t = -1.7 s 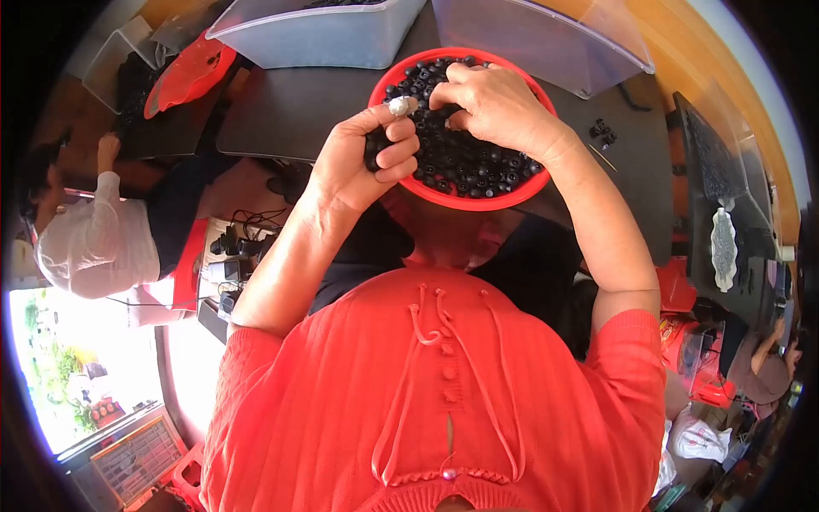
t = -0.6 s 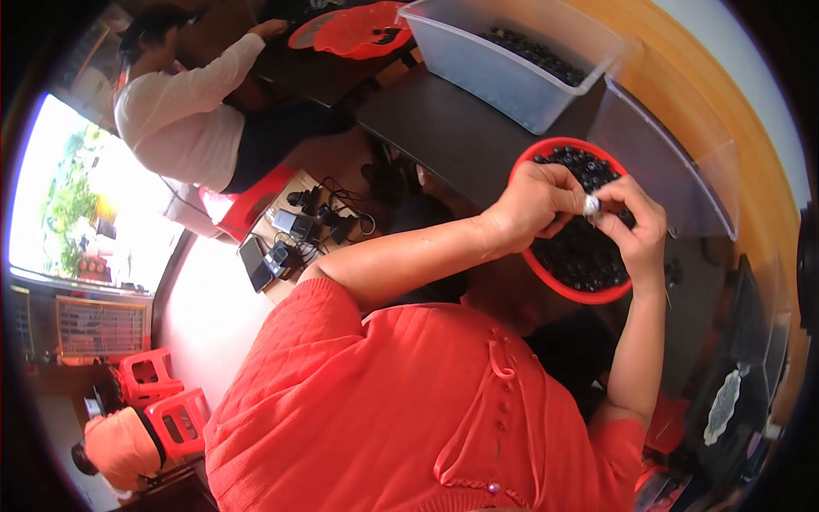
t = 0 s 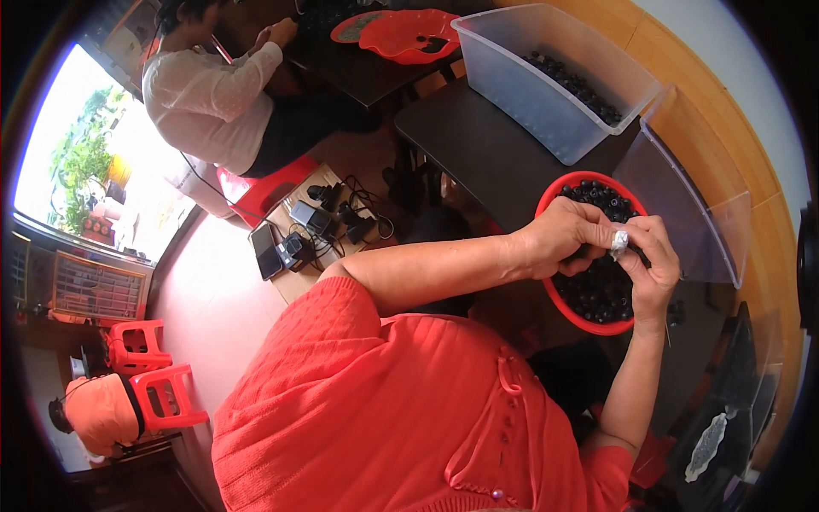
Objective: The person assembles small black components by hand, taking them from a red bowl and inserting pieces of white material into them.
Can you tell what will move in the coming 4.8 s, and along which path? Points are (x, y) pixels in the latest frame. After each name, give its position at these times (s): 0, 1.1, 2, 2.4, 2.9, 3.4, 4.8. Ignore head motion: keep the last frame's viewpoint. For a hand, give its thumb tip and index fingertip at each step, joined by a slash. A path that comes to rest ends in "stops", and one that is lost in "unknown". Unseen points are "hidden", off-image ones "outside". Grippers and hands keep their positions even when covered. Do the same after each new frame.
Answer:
left hand: (621, 233)/(608, 241) (599, 224)/(591, 235) (611, 231)/(609, 238) (615, 218)/(617, 239) (606, 225)/(602, 236) (606, 209)/(613, 229) (613, 225)/(610, 238)
right hand: (616, 247)/(621, 229) (629, 234)/(629, 223) (625, 239)/(631, 220) (621, 235)/(622, 218) (614, 237)/(616, 223) (627, 233)/(626, 219) (617, 244)/(623, 224)

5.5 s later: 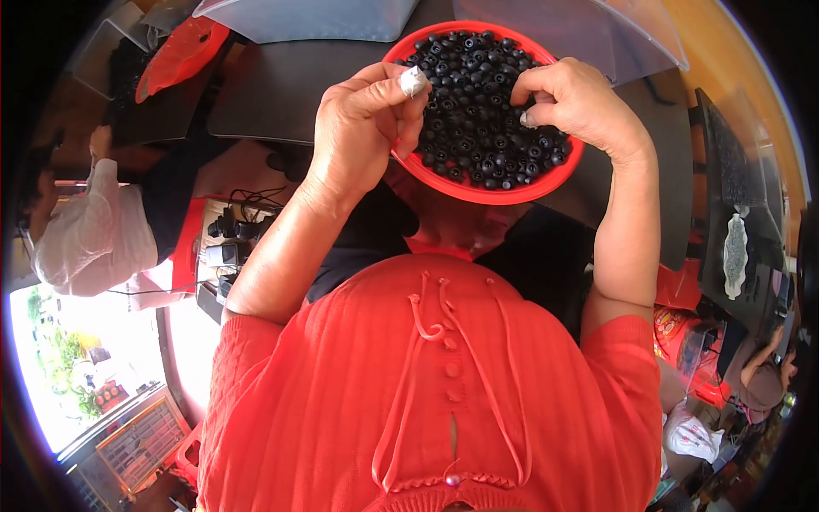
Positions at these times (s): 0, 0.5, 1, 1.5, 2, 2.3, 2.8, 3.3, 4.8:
small black bead: hidden (516, 94) (497, 98) hidden hidden hidden hidden hidden hidden
handful of black beads: hidden (444, 119) (456, 125) (415, 118) (409, 109) (429, 105) (378, 135) (383, 139) (419, 122)
left hand: (410, 75)/(422, 89) (466, 85)/(478, 99) (478, 84)/(485, 104) (426, 74)/(442, 95) (413, 59)/(426, 91) (421, 61)/(440, 86) (389, 75)/(409, 84) (394, 88)/(413, 93) (451, 77)/(454, 96)
right hand: (533, 124)/(527, 109) (526, 104)/(511, 85) (500, 109)/(486, 92) (518, 75)/(512, 65) (496, 91)/(492, 81) (500, 78)/(498, 70) (476, 98)/(467, 78) (480, 103)/(469, 87) (478, 89)/(471, 68)

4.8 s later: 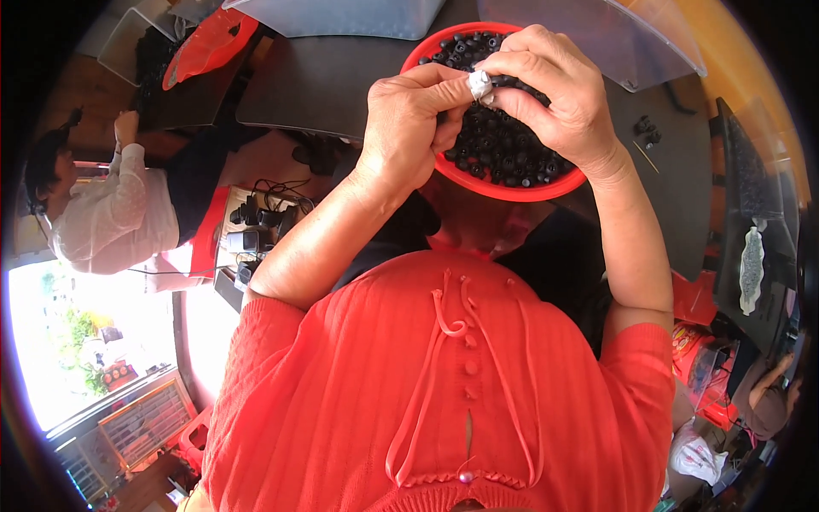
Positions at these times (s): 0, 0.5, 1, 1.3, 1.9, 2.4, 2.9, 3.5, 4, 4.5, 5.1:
handful of black beads: (442, 118) (441, 127) (432, 125) (432, 127) (398, 119) (434, 125) (452, 135) (458, 136) (459, 144) hidden hidden
left hand: (472, 76)/(475, 94) (461, 66)/(478, 102) (462, 72)/(461, 100) (459, 77)/(467, 104) (408, 64)/(428, 94) (457, 80)/(475, 102) (473, 82)/(491, 97) (476, 80)/(490, 104) (499, 104)/(488, 119) outside (446, 124)/(447, 108)
right hand: (498, 88)/(491, 67) (503, 108)/(499, 83) (489, 96)/(485, 68) (487, 106)/(484, 80) (496, 144)/(488, 131) (513, 104)/(512, 78) (507, 106)/(502, 83) (506, 96)/(506, 75) (508, 133)/(502, 100) (527, 97)/(514, 73) (536, 146)/(523, 127)

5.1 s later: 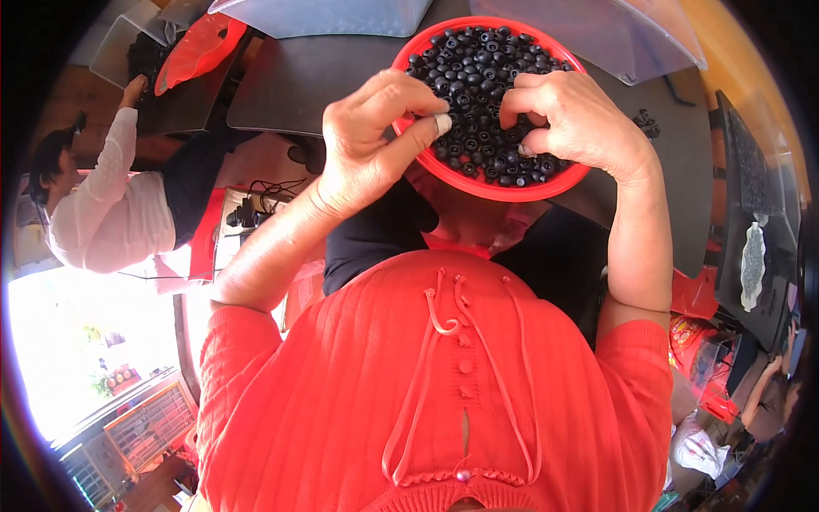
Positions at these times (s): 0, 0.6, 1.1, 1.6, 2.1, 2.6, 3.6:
handful of black beads: hidden hidden hidden hidden (413, 113) (452, 121) (444, 119)
left hand: (438, 121)/(439, 105) (482, 121)/(485, 105) (479, 89)/(482, 95) (413, 73)/(422, 89) (428, 81)/(441, 85) (485, 81)/(485, 98) (459, 82)/(478, 87)
right hand: (533, 142)/(519, 122) (522, 117)/(521, 94) (497, 104)/(494, 79) (487, 98)/(464, 84) (494, 90)/(495, 71) (499, 98)/(497, 77) (521, 87)/(511, 67)

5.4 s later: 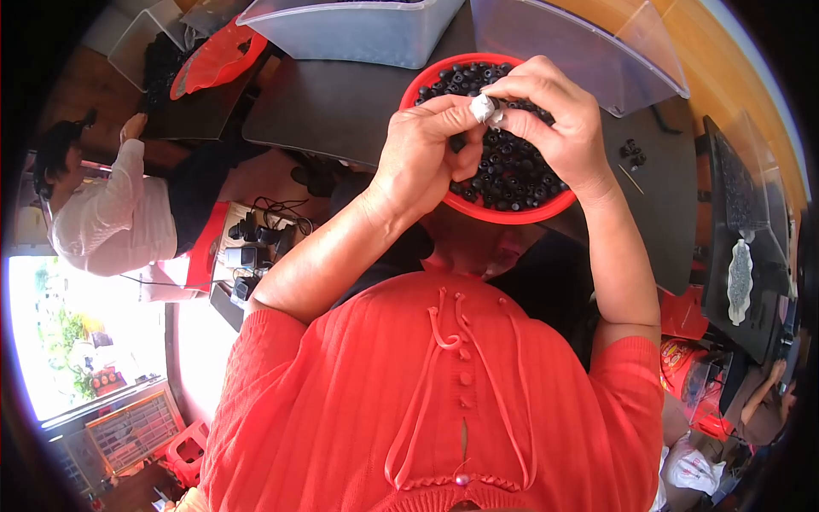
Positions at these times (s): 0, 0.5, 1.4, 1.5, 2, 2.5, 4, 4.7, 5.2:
handful of black beads: (457, 142) (462, 142) (434, 139) (438, 140) (458, 154) (452, 159) hidden hidden hidden
small black bead: hidden hidden (524, 154) (525, 137) hidden hidden hidden hidden hidden
left hand: (474, 100)/(483, 122) (474, 97)/(482, 127) (457, 106)/(455, 122) (458, 106)/(459, 120) (478, 111)/(483, 131) (481, 123)/(482, 140) (461, 159)/(459, 146) (508, 116)/(501, 122) (470, 116)/(462, 122)
right hand: (497, 117)/(495, 96) (498, 119)/(491, 96) (537, 166)/(528, 150) (536, 152)/(524, 132) (499, 132)/(486, 109) (554, 70)/(544, 58) (516, 118)/(507, 102) (507, 121)/(505, 100) (532, 151)/(534, 135)

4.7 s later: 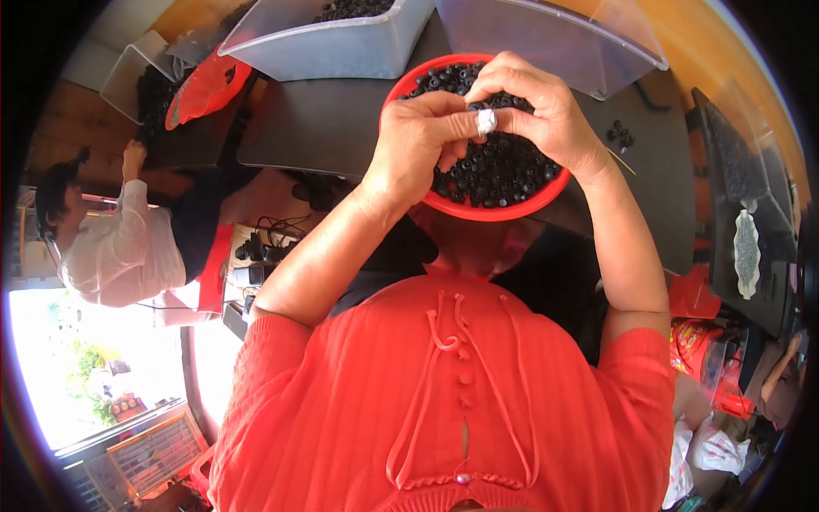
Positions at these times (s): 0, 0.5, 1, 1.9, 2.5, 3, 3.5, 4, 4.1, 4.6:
handful of black beads: hidden hidden hidden (412, 155) (417, 146) (403, 155) (422, 156) (438, 153) (438, 154) (443, 164)
left hand: (484, 114)/(479, 120) (447, 119)/(441, 126) (452, 119)/(465, 125) (420, 104)/(434, 131) (406, 99)/(438, 105) (415, 104)/(436, 110) (442, 106)/(457, 114) (459, 102)/(468, 122) (460, 103)/(470, 120) (470, 123)/(475, 128)
right hand: (484, 119)/(478, 98) (515, 146)/(515, 129) (513, 132)/(508, 113) (506, 103)/(501, 93) (486, 125)/(475, 109) (488, 117)/(473, 109) (493, 113)/(482, 92) (485, 118)/(480, 98) (485, 118)/(483, 99) (484, 147)/(479, 120)

